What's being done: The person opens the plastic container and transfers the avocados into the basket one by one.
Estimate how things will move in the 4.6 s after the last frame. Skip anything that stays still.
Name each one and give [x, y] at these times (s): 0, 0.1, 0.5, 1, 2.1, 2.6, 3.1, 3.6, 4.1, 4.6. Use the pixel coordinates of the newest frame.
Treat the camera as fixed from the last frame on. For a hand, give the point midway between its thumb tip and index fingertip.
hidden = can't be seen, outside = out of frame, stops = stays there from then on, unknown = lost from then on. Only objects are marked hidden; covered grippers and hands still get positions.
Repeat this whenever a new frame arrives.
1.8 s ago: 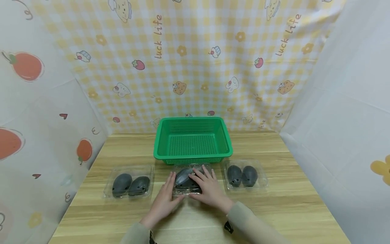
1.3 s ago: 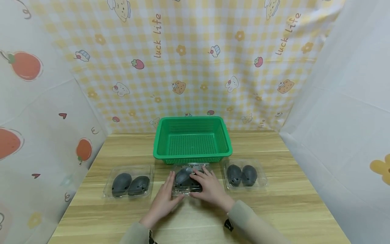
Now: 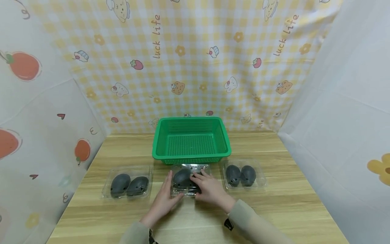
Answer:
clear plastic clamshell container: [190, 180] [190, 180] [190, 180] [189, 180] [189, 179] [189, 180] [189, 183] [191, 185] [192, 188] [195, 188]
dark avocado: [194, 185] [194, 185] [194, 185] [194, 185] [194, 185] [194, 186] [195, 189] [194, 192] [192, 197] [188, 199]
left hand: [174, 183] [174, 183] [173, 182] [170, 181] [170, 181] [172, 183] [170, 184] [170, 190] [169, 194] [168, 191]
right hand: [191, 187] [191, 187] [192, 187] [192, 187] [192, 186] [193, 183] [193, 180] [198, 174] [204, 172] [212, 172]

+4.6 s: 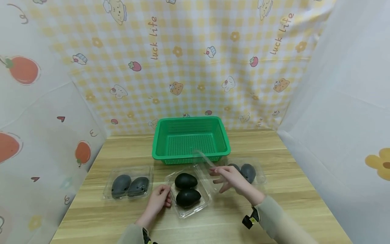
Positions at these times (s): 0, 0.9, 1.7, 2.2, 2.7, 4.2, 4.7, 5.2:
dark avocado: [186, 181] [184, 179] [179, 177] [183, 177] stops
dark avocado: [188, 198] [181, 195] [174, 192] [179, 192] stops
left hand: [168, 191] [164, 185] [158, 182] [160, 181] [164, 180] stops
right hand: [211, 171] [221, 177] [219, 181] [222, 178] [225, 178] [225, 182] [224, 183] [222, 186]

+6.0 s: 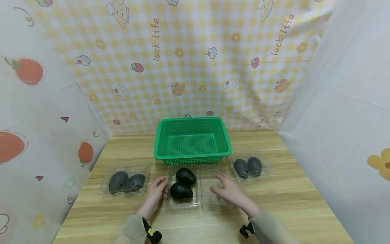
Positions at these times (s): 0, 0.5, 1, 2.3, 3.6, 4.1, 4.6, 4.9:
clear plastic clamshell container: [198, 187] [197, 189] [198, 189] stops
right hand: [209, 181] [188, 175] [181, 177] [177, 182] [177, 185] [176, 183] stops

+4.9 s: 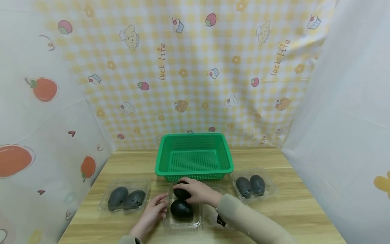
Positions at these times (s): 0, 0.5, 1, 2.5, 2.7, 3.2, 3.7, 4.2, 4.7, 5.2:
dark avocado: [182, 190] [183, 190] [185, 189] [198, 176] [199, 170] [203, 161] [205, 153] [204, 150] [207, 153] [207, 158]
right hand: [177, 195] [177, 194] [178, 194] [192, 179] [194, 174] [198, 164] [200, 155] [200, 151] [203, 154] [203, 159]

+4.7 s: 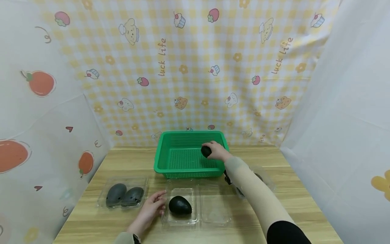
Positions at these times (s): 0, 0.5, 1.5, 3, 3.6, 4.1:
dark avocado: [207, 151] [207, 156] [210, 160] [213, 161] stops
right hand: [202, 152] [203, 157] [206, 160] [207, 158] [199, 157] [182, 187]

